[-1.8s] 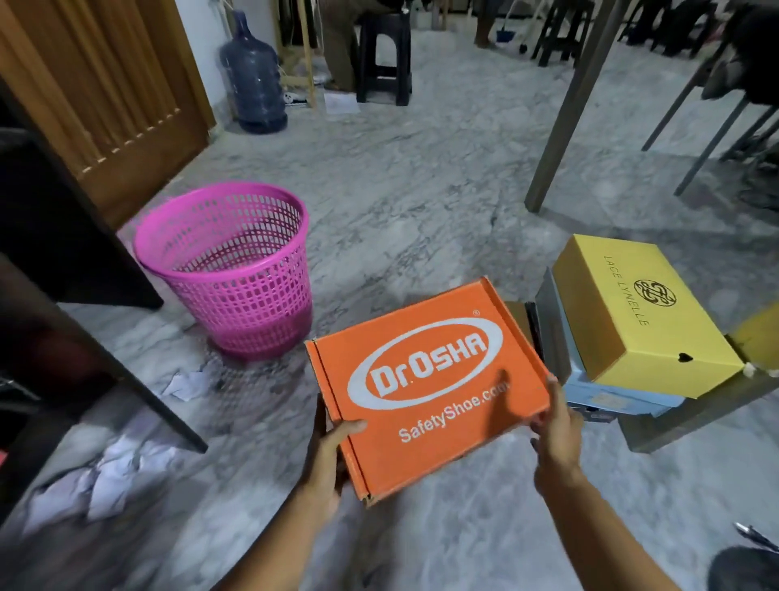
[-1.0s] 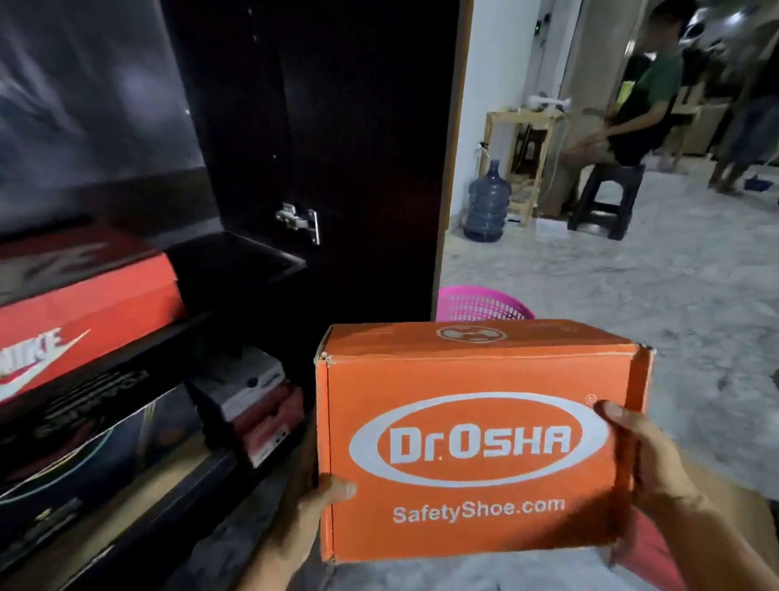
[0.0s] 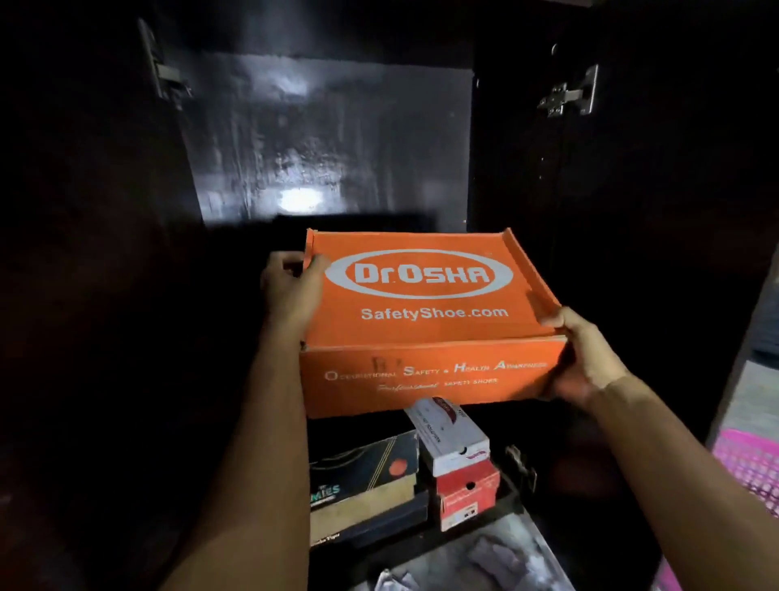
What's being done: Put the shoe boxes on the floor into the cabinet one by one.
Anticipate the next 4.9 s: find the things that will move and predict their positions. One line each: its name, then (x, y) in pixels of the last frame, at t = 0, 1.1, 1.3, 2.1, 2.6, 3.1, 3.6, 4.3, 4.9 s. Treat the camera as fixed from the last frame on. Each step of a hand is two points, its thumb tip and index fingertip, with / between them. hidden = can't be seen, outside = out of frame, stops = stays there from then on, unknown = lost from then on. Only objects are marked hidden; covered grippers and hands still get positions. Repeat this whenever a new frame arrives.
orange Dr. Osha shoe box: (426, 319) (358, 304) (364, 312) stops
tan and red Skechers shoe box: outside outside outside outside outside outside outside outside (568, 439)
left hand: (319, 261)/(311, 264) (352, 316)/(327, 272) (377, 308)/(360, 273) outside outside outside outside outside (472, 433)/(461, 411)
right hand: (536, 326)/(523, 328) (399, 288)/(401, 296) (430, 300)/(431, 297) outside outside outside outside outside (711, 526)/(717, 449)

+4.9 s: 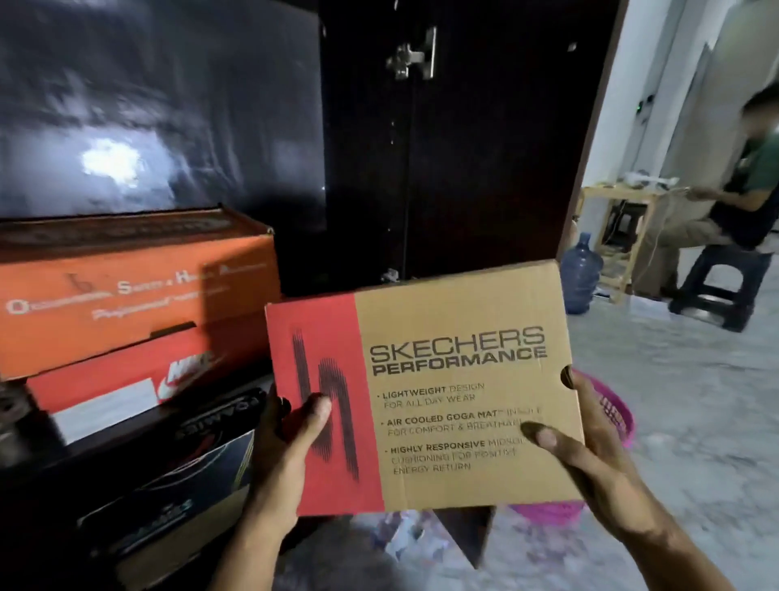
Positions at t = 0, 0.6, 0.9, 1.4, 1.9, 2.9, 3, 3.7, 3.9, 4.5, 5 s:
tan and red Skechers shoe box: (424, 390) (209, 163) (162, 183) (119, 186) (92, 180) hidden hidden hidden hidden hidden hidden
left hand: (333, 404)/(321, 383) (41, 171)/(10, 139) (58, 119)/(41, 123) (106, 198)/(74, 139) (157, 168)/(124, 121) outside outside outside outside outside (520, 482)/(523, 484)
right hand: (532, 438)/(535, 373) (338, 170)/(327, 193) (232, 166)/(252, 191) (211, 189)/(239, 202) (256, 226)/(275, 197) outside outside outside outside outside outside/(746, 568)

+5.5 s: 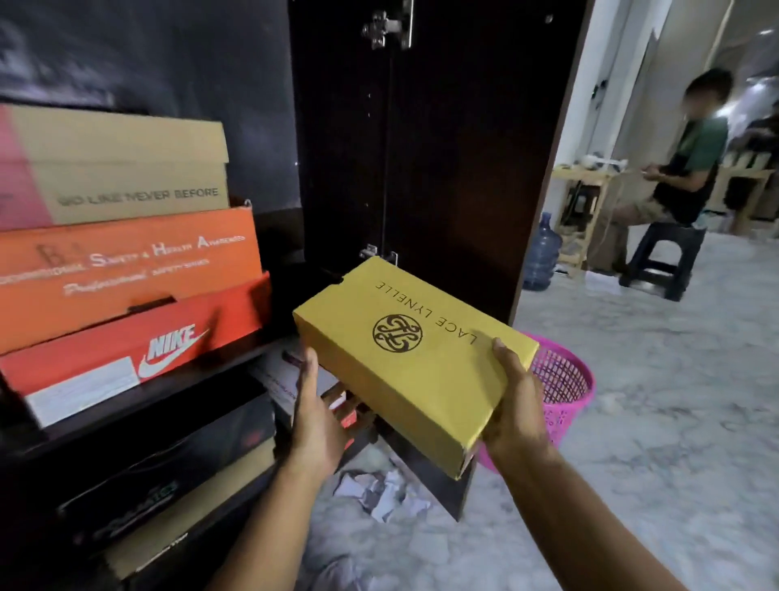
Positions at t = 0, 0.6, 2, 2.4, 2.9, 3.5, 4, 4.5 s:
yellow Lace Lynelle shoe box: (411, 353) (358, 307) (326, 291) stops
left hand: (321, 346)/(337, 353) (343, 296)/(301, 292) (414, 312)/(413, 289) (676, 454)/(679, 429) outside outside outside (643, 483)/(618, 464)
right hand: (486, 343)/(487, 354) (376, 306)/(424, 327) (427, 325)/(422, 325) (757, 483)/(741, 479) outside outside outside outside

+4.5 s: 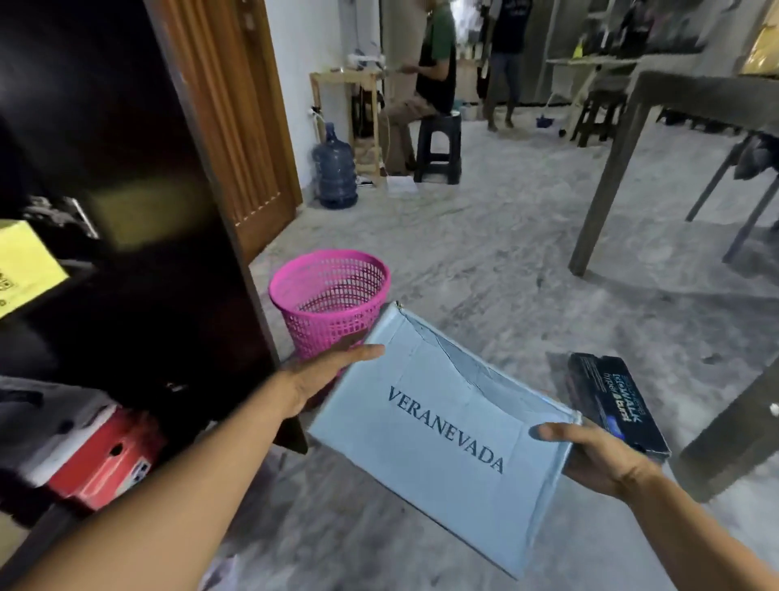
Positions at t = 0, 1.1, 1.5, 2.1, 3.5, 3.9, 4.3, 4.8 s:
light blue Veranevada shoe box: (448, 433) outside outside outside hidden hidden hidden hidden
black Skechers GoWalk shoe box: (617, 405) (617, 405) (617, 405) (617, 405) (617, 405) (623, 388) (612, 396) (552, 424)
left hand: (389, 354)/(383, 343) outside outside outside (534, 377)/(528, 363) (594, 426)/(583, 425) (594, 437)/(581, 436) (489, 385)/(461, 395)
right hand: (537, 445)/(508, 408) (55, 249)/(151, 233) outside/(62, 232) outside (608, 372)/(602, 369) (648, 424)/(662, 431) (621, 427)/(632, 442) (595, 467)/(598, 455)

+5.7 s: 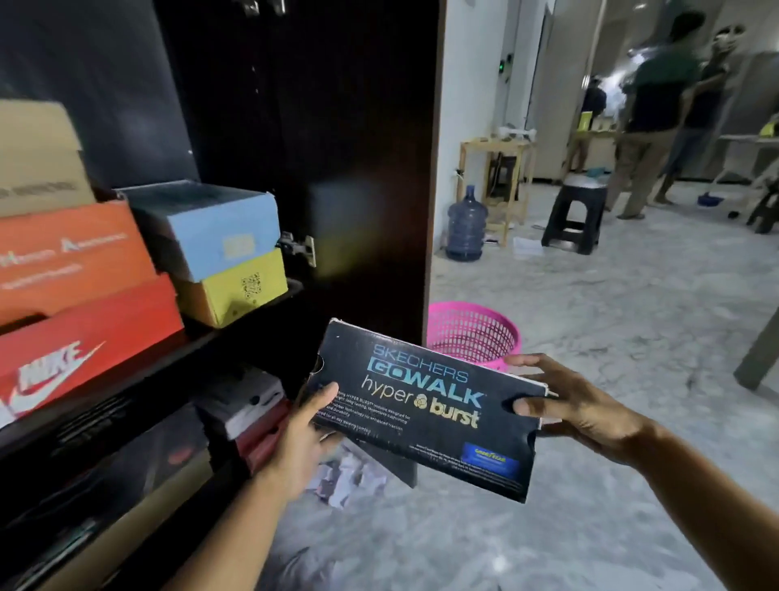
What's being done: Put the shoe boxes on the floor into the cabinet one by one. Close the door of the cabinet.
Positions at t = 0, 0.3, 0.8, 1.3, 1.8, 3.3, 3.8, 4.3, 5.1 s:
black Skechers GoWalk shoe box: (426, 408) (323, 301) (210, 131) (198, 154) (189, 152) (243, 92) hidden hidden hidden
dark wooden cabinet door: (359, 219) (359, 219) (359, 219) (359, 219) (359, 219) (356, 146) (281, 145) (222, 150) (220, 159)
left hand: (343, 395)/(346, 386) (232, 266)/(231, 275) (204, 139)/(179, 90) (189, 166)/(174, 124) (167, 163)/(141, 113) (244, 138)/(217, 91) outside unknown
right hand: (517, 411)/(507, 371) (404, 355)/(414, 300) (259, 164)/(299, 188) (208, 148)/(218, 182) (196, 173)/(213, 177) outside outside outside outside

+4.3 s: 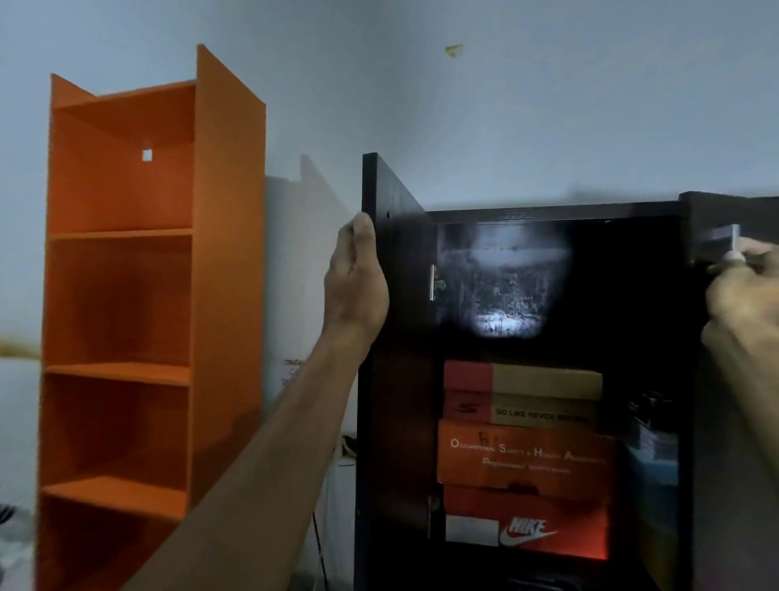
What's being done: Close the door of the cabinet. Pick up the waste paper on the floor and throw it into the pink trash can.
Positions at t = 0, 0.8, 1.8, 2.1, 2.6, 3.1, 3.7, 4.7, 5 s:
dark wooden cabinet door: (736, 426) (735, 428) (716, 425) outside stops
dark wooden cabinet door: (396, 378) (499, 381) (476, 378) outside stops
left hand: (360, 213)/(356, 205) (592, 257)/(609, 262) (593, 268)/(592, 282) (595, 362)/(592, 359) outside outside outside outside outside
right hand: (738, 265)/(728, 261) (671, 272)/(659, 266) (641, 270)/(641, 278) (653, 364)/(653, 374) outside outside outside outside outside

